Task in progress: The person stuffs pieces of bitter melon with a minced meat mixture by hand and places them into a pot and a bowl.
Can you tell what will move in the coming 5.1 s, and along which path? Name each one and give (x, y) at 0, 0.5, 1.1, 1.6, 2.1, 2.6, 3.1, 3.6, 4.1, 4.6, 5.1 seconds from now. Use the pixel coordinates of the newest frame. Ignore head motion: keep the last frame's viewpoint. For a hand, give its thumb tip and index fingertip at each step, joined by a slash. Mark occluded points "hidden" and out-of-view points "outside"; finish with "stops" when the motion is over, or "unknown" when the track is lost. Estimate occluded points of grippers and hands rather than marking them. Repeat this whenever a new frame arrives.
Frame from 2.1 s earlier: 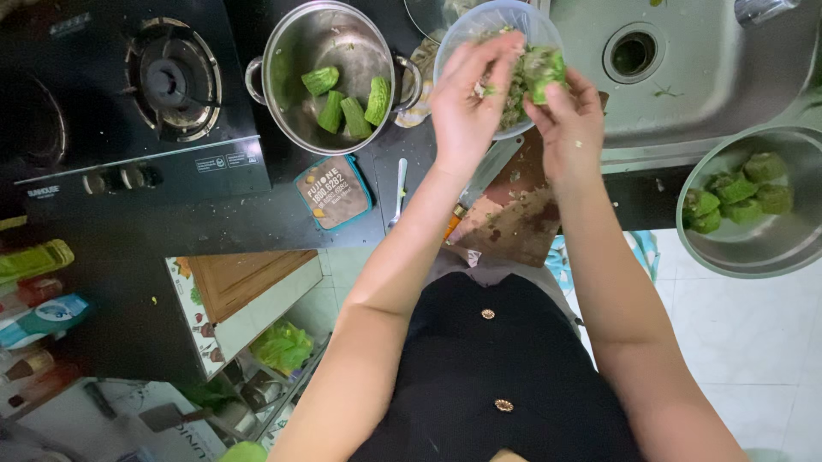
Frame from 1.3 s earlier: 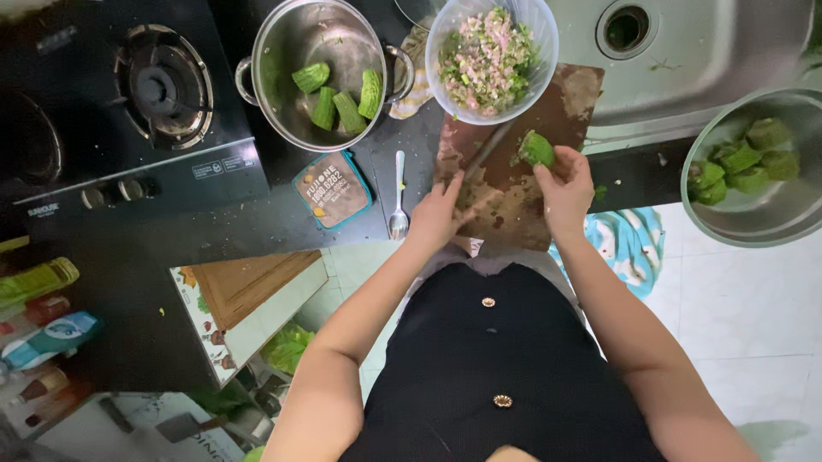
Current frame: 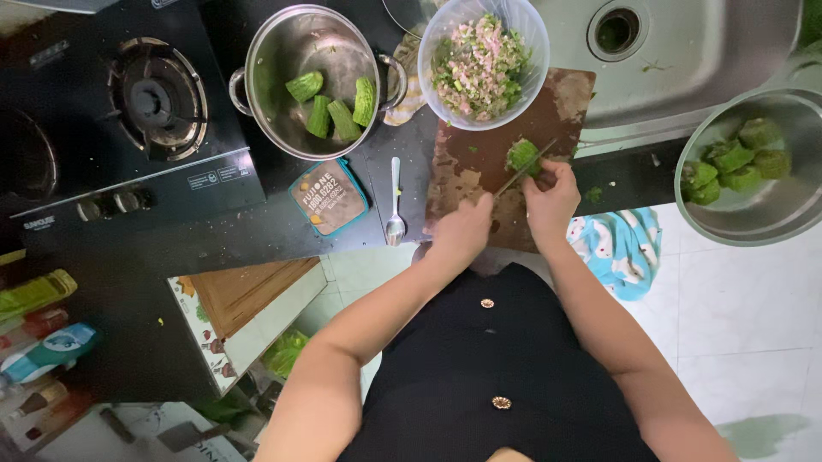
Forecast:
knife with orange handle: (514, 178) (527, 164) (458, 195) (494, 196) (489, 193) (446, 208) stops
stuffed bitter melon piece: (524, 157) (523, 160) (532, 167) (585, 176) (761, 189) (686, 171) stops
hollowed bitter melon piece: (304, 86) (304, 86) (304, 86) (304, 86) (304, 86) (305, 88) (368, 111) (462, 143) (526, 122) (494, 95) (487, 91)
left hand: (483, 217)/(483, 205) (501, 192)/(502, 184) (440, 231)/(432, 232) (466, 230)/(457, 229) (470, 220)/(465, 181) (316, 90)/(308, 77) (301, 103)/(290, 88) (435, 124)/(453, 109) (452, 95)/(458, 80) (462, 80)/(458, 56) (463, 93)/(464, 80)
right hand: (527, 176)/(543, 165) (527, 174)/(544, 163) (509, 181)/(540, 136) (534, 179)/(556, 148) (725, 191)/(769, 176) (718, 179)/(736, 159) (654, 159)/(664, 139) (451, 167)/(460, 95) (508, 136)/(523, 102) (483, 113)/(495, 75) (474, 106)/(487, 70)

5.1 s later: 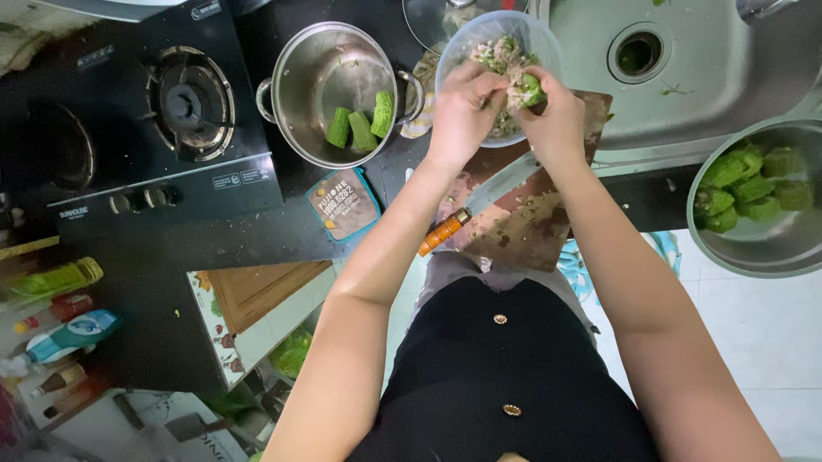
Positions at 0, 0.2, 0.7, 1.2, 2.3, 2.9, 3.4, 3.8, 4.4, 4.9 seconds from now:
left hand: (503, 92)/(505, 79) (502, 115)/(503, 95) (506, 104)/(507, 80) (512, 105)/(507, 98) (508, 98)/(493, 97) (519, 107)/(519, 78) (498, 107)/(477, 63) (503, 111)/(508, 98) (498, 132)/(518, 94) (495, 128)/(523, 75)

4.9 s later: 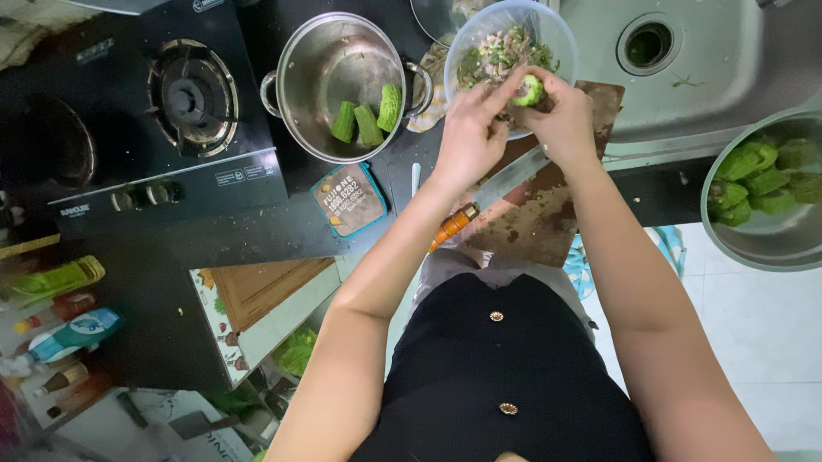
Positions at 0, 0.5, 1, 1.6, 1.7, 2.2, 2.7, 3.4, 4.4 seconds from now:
knife with orange handle: (488, 195) (488, 195) (488, 195) (488, 195) (488, 195) (488, 195) (488, 195) (488, 195) (544, 177)
hollowed bitter melon piece: (528, 90) (562, 83) (539, 85) (528, 84) (532, 83) (532, 83) (534, 87) (563, 92) (566, 156)
left hand: (495, 124)/(523, 69) (498, 97)/(510, 61) (507, 71)/(512, 53) (501, 90)/(524, 67) (498, 89)/(519, 47) (496, 95)/(510, 47) (531, 89)/(525, 79) (498, 75)/(496, 72) (510, 214)/(502, 200)
right hand: (512, 110)/(521, 68) (545, 102)/(563, 62) (530, 106)/(540, 69) (519, 108)/(527, 66) (515, 101)/(527, 61) (518, 104)/(531, 62) (519, 110)/(524, 68) (550, 122)/(570, 83) (564, 174)/(583, 163)

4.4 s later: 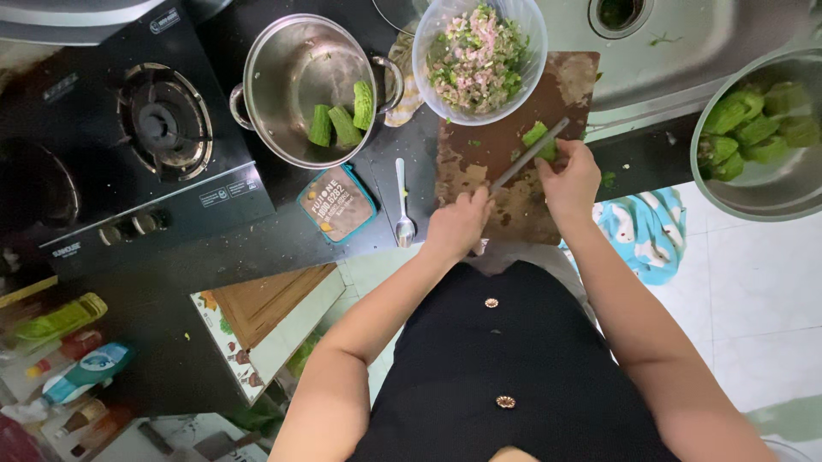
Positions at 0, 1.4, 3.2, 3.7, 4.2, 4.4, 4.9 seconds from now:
knife with orange handle: (516, 167) (471, 207) (470, 188) stops
hollowed bitter melon piece: (343, 127) (343, 127) (343, 127) (343, 127) (347, 142) (322, 118) (537, 117)
left hand: (491, 207)/(481, 193) (460, 225)/(450, 221) (445, 142)/(445, 123) (351, 87)/(335, 64) (359, 125)/(348, 115) (347, 117)/(325, 101) (489, 117)/(490, 101)
right hand: (540, 159)/(558, 145) (551, 149)/(567, 132) (749, 155)/(775, 137) (732, 163)/(756, 134) (673, 159)/(686, 138) (596, 151)/(601, 125) (520, 134)/(537, 94)

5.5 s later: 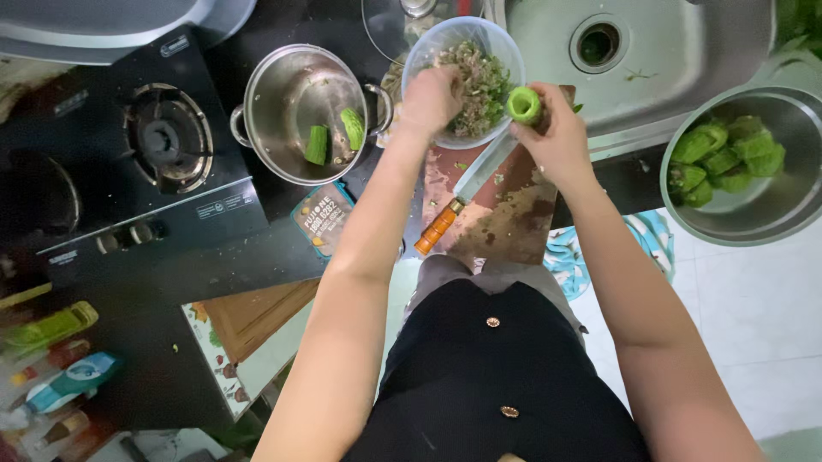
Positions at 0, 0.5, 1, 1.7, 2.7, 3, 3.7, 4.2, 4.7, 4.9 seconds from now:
hollowed bitter melon piece: (524, 104) (485, 91) (489, 92) (499, 94) (490, 97) (487, 95) (485, 94) (491, 94) stops
left hand: (458, 88)/(457, 80) (470, 87)/(466, 70) (455, 114)/(466, 77) (465, 98)/(466, 69) (470, 89)/(452, 93) (464, 88)/(459, 67) (485, 115)/(460, 73) (476, 111)/(476, 93) (464, 98)/(455, 74) (470, 103)/(473, 85)
right hand: (511, 127)/(526, 90) (479, 106)/(491, 67) (481, 107)/(491, 70) (486, 105)/(493, 72) (483, 111)/(483, 76) (482, 111)/(483, 75) (481, 112)/(485, 74) (486, 110)/(489, 75) (486, 105)/(491, 70) (488, 108)/(492, 69)

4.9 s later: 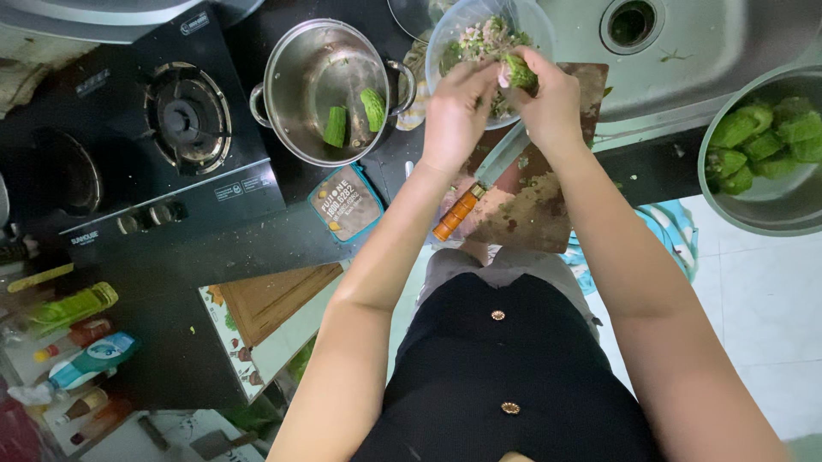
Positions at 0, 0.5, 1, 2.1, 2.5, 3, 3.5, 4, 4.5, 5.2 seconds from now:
hollowed bitter melon piece: (518, 71) (514, 65) (516, 71) (517, 66) (508, 64) (517, 65) (526, 58) (522, 68) (524, 80) (560, 77)
left hand: (492, 84)/(497, 65) (503, 87)/(472, 48) (495, 99)/(502, 65) (489, 83)/(504, 40) (524, 93)/(492, 37) (496, 89)/(513, 60) (468, 55)/(466, 32) (507, 79)/(502, 56) (522, 79)/(521, 52) (497, 80)/(488, 62)
right hand: (511, 90)/(517, 50) (504, 85)/(512, 44) (506, 93)/(513, 55) (499, 88)/(514, 44) (499, 90)/(503, 52) (495, 86)/(497, 61) (507, 86)/(513, 59) (514, 89)/(523, 51) (510, 99)/(518, 63) (538, 104)/(557, 70)

